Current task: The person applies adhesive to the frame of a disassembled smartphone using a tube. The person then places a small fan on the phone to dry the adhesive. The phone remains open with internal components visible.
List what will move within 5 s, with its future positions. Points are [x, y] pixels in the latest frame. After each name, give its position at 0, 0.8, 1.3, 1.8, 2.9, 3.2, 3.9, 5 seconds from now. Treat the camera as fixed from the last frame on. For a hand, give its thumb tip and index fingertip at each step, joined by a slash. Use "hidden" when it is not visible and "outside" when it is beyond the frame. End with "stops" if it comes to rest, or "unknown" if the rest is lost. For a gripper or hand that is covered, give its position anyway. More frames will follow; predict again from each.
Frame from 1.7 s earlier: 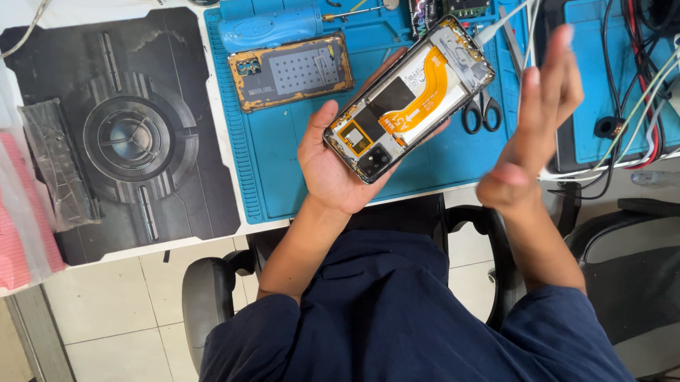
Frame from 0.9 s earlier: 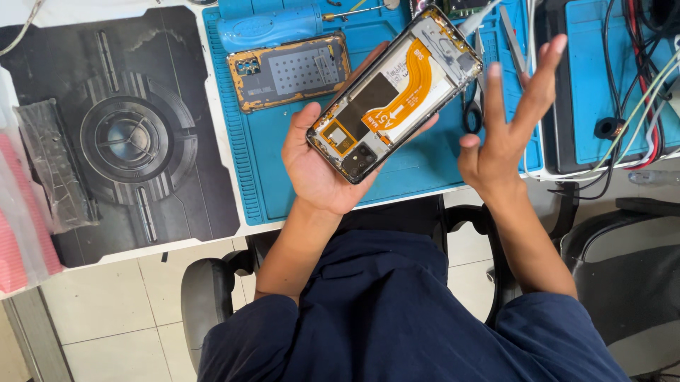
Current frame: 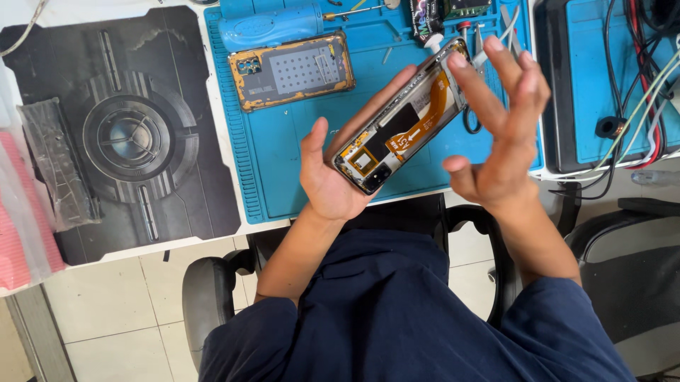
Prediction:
opened smartphone with orange flex cable: [404, 117] [408, 111] [408, 112] [409, 114] [409, 116] [407, 118] [390, 105] [388, 90]
left hand: [316, 116]/[404, 78] [320, 110]/[410, 80] [312, 112]/[409, 80] [306, 113]/[407, 82] [303, 111]/[406, 77] [299, 109]/[407, 79] [276, 102]/[384, 59] [299, 91]/[368, 51]
right hand: [444, 154]/[522, 70] [372, 237]/[396, 152] [364, 244]/[386, 168] [388, 216]/[406, 129] [481, 130]/[536, 18] [471, 140]/[521, 38] [478, 157]/[521, 68] [374, 233]/[409, 174]

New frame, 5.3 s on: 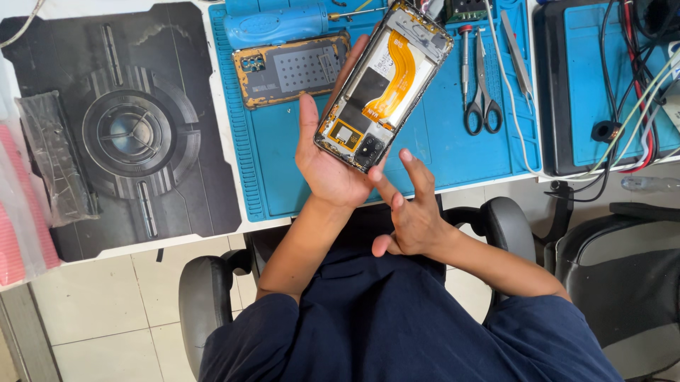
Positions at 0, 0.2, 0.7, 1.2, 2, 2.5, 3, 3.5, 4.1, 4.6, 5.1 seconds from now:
opened smartphone with orange flex cable: [384, 86] [387, 87] [390, 89] [388, 89] [399, 91] [397, 93] [398, 97] [399, 96] [397, 99] [385, 128] [359, 140]
left hand: [298, 92]/[361, 43] [303, 96]/[366, 49] [297, 105]/[371, 60] [295, 91]/[369, 46] [317, 82]/[383, 59] [316, 84]/[383, 62] [318, 85]/[387, 59] [317, 86]/[386, 60] [310, 92]/[384, 62] [299, 91]/[390, 83] [297, 89]/[358, 111]
right hand: [372, 253]/[398, 196] [372, 262]/[391, 207] [347, 240]/[349, 168] [367, 242]/[378, 184] [399, 194]/[421, 153] [397, 202]/[421, 162] [463, 134]/[517, 75] [423, 174]/[463, 123] [448, 159]/[495, 111] [501, 120]/[523, 123] [503, 98]/[516, 105]

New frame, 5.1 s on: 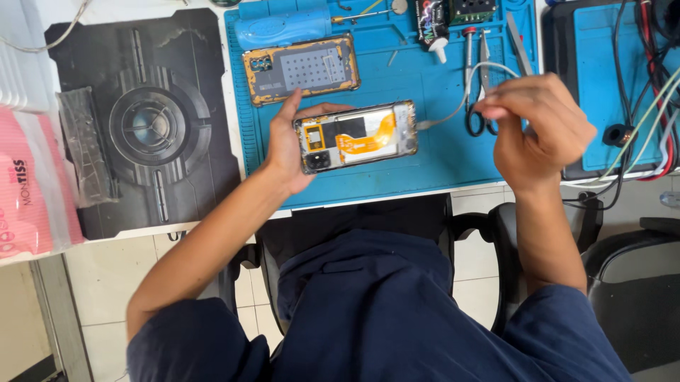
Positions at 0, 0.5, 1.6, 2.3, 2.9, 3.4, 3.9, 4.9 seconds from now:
opened smartphone with orange flex cable: [356, 137] [349, 138] [331, 130] [345, 137] stops
small black square fan: [473, 8] [473, 8] [473, 8] [473, 8] [473, 8] [467, 1] outside [372, 92]
left hand: [295, 87]/[352, 108] [280, 81]/[342, 108] [320, 167]/[321, 87] [333, 171]/[325, 92] [18, 42]/outside [17, 46]/outside [22, 46]/outside [363, 132]/[350, 51]
right hand: [480, 90]/[491, 95] [412, 144]/[416, 78] outside outside outside [465, 26]/outside [465, 29]/outside [384, 126]/[362, 28]

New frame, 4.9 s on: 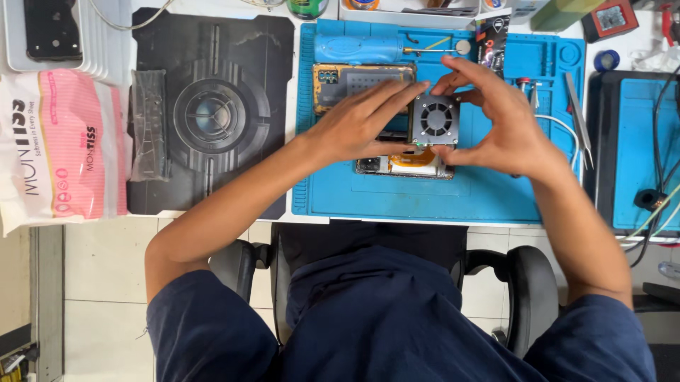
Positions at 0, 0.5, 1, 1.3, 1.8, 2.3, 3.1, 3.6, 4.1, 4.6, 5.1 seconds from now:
small black square fan: [435, 120] [417, 120] [409, 114] [411, 113] [410, 112] [409, 110] [389, 98] [393, 104] [415, 123] [427, 120] [419, 114]
left hand: [414, 154]/[423, 79] [410, 156]/[419, 87] [406, 148]/[415, 87] [409, 148]/[417, 87] [406, 147]/[413, 87] [406, 144]/[410, 84] [393, 131]/[395, 73] [399, 137]/[400, 79] [411, 161]/[417, 97] [408, 158]/[406, 76] [409, 151]/[411, 76]
right hand: [438, 153]/[444, 61] [421, 155]/[448, 71] [460, 96]/[459, 88] [454, 101]/[459, 94] [469, 83]/[475, 83] [451, 90]/[461, 60] [450, 93]/[455, 57] [457, 92]/[463, 93] [437, 155]/[440, 89] [431, 150]/[443, 78] [450, 141]/[450, 81]

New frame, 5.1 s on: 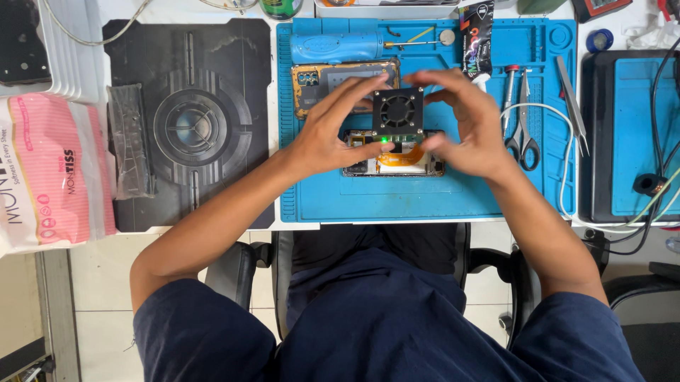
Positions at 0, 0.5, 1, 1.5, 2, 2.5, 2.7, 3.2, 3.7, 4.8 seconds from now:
small black square fan: [397, 111] [380, 92] [381, 94] [382, 96] stops
left hand: [391, 150]/[384, 74] [382, 129]/[366, 64] [383, 132]/[365, 66] stops
right hand: [428, 138]/[425, 76] [476, 69]/[458, 52] [459, 80]/[462, 84] [462, 78]/[448, 80] [446, 89]/[457, 97] [456, 78]/[441, 91] [454, 79]/[438, 75] [447, 88]/[457, 91] [457, 73]/[442, 69] [454, 79]/[444, 70]

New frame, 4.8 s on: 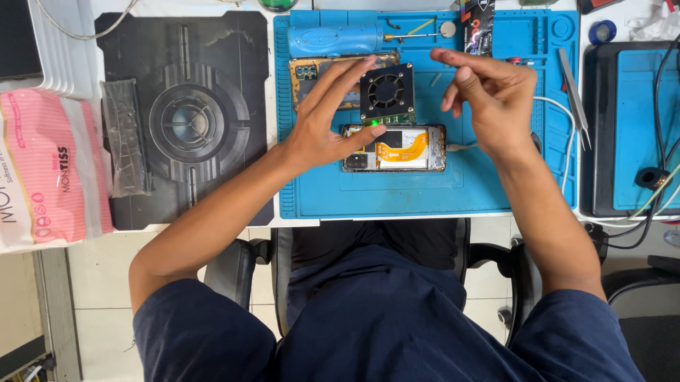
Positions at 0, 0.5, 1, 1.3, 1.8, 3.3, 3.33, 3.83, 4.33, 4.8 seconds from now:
small black square fan: [387, 92] [391, 99] [389, 119] [378, 112] [395, 113] [392, 108] [392, 108] [384, 96] [383, 100] [396, 102]
left hand: [387, 129]/[372, 59] [388, 134]/[375, 63] [381, 146]/[380, 78] [371, 137]/[374, 76] [391, 147]/[389, 92] [390, 140]/[387, 93] [391, 140]/[387, 94] [384, 132]/[384, 65] [386, 136]/[385, 64] [397, 149]/[385, 55]
right hand: [457, 70]/[448, 61] [461, 67]/[468, 82] [465, 57]/[452, 58] [458, 61]/[448, 59] [454, 65]/[449, 61] [452, 65]/[446, 64] [452, 65]/[446, 64] [453, 67]/[447, 64] [443, 82]/[457, 94] [399, 142]/[406, 64]

